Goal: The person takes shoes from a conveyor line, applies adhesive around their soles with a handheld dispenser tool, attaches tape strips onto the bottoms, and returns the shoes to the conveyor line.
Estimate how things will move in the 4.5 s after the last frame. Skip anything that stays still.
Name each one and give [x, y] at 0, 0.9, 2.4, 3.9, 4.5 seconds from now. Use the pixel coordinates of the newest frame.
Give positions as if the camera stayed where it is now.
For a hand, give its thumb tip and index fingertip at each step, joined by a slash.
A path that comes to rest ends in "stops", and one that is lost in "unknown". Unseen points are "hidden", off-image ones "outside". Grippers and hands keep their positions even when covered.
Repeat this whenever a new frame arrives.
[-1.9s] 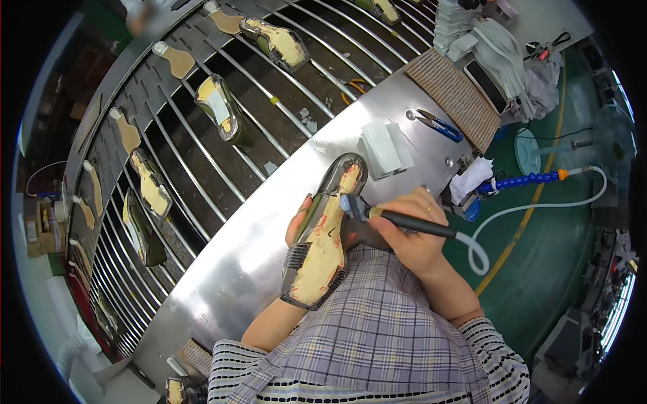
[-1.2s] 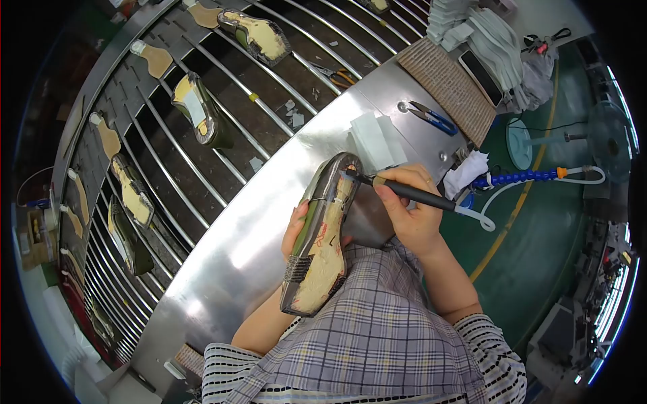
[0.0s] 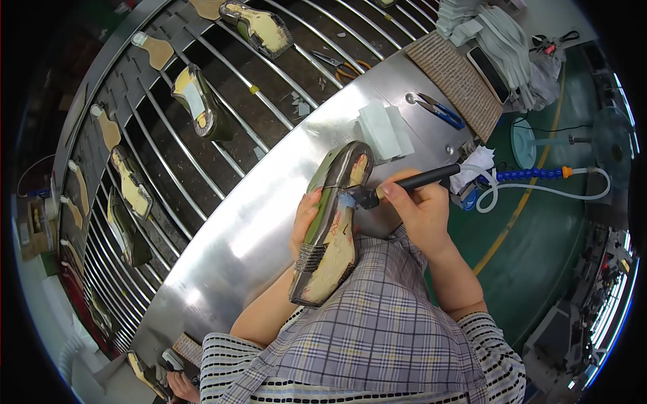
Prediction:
green shoe with metallic heel: [330, 224] [333, 223] [355, 218] [347, 203] [337, 153]
black glue brush with hose: [404, 185] [407, 216] [431, 257] [442, 253] [509, 156]
left hand: [352, 230]/[309, 205] [351, 226]/[315, 199] [373, 209]/[339, 174] [377, 213]/[359, 163] [355, 187]/[342, 143]
right hand: [381, 192]/[383, 187] [381, 221]/[386, 213] [390, 271]/[408, 254] [399, 269]/[401, 254] [483, 157]/[480, 150]

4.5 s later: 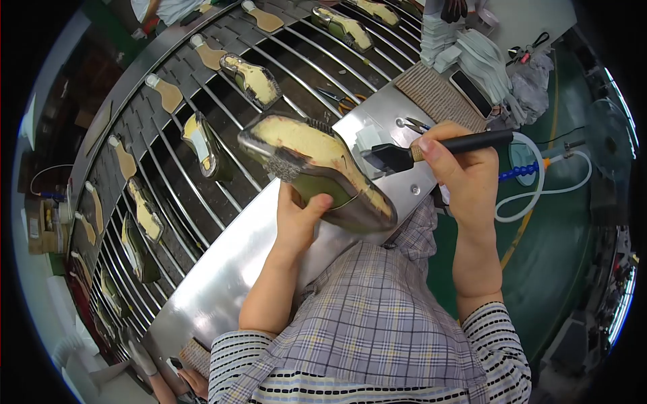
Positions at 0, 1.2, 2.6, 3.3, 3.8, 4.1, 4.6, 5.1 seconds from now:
green shoe with metallic heel: [315, 170] [366, 191] [374, 171] [370, 159] [372, 156] [374, 155] [393, 175] [395, 190]
black glue brush with hose: [443, 147] [455, 179] [469, 181] [448, 217] [445, 248] [449, 219] [451, 192] [450, 157]
left hand: [328, 194]/[322, 163] [344, 198]/[358, 175] [353, 164]/[368, 158] [335, 130]/[362, 132] [336, 121]/[364, 125] [339, 117]/[370, 125] [371, 132]/[395, 140] [383, 140]/[409, 148]
right hand: [417, 152]/[416, 148] [410, 177]/[436, 152] [430, 190]/[444, 164] [411, 224]/[425, 198] [411, 251]/[421, 225] [416, 228]/[428, 202] [427, 216]/[425, 204] [446, 166]/[442, 154]

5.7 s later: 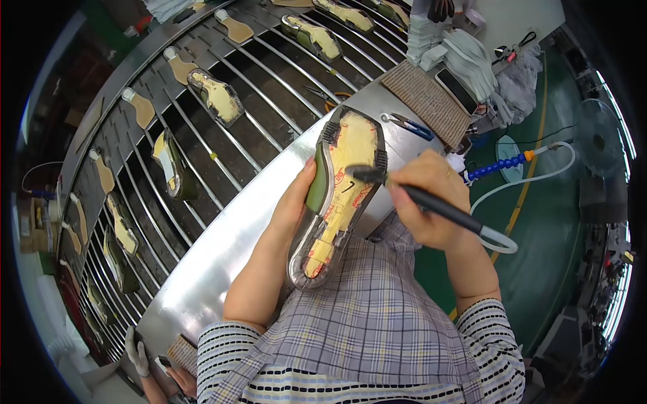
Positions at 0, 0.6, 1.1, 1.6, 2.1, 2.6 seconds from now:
green shoe with metallic heel: [338, 194] [329, 187] [309, 185] [320, 154] [336, 148] [341, 149]
black glue brush with hose: [420, 197] [458, 119] [399, 119] [432, 147] [420, 155] [430, 163]
white tape strip: hidden hidden [360, 140] [380, 155] [358, 167] [355, 172]
left hand: [309, 160]/[340, 159] [296, 158]/[325, 154] [274, 157]/[309, 151] [282, 132]/[318, 124] [304, 126]/[330, 114] [304, 125]/[336, 119]
right hand: [392, 181]/[398, 173] [434, 129]/[434, 129] [390, 116]/[389, 119] [438, 135]/[420, 142] [402, 153]/[398, 156] [396, 172]/[406, 163]

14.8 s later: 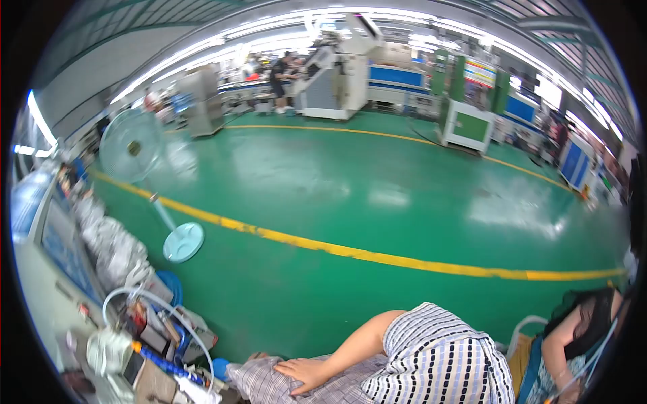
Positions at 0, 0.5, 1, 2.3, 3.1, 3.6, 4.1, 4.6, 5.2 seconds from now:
black glue brush with hose: hidden [165, 403] [165, 403] [165, 403] [165, 403] outside outside outside outside

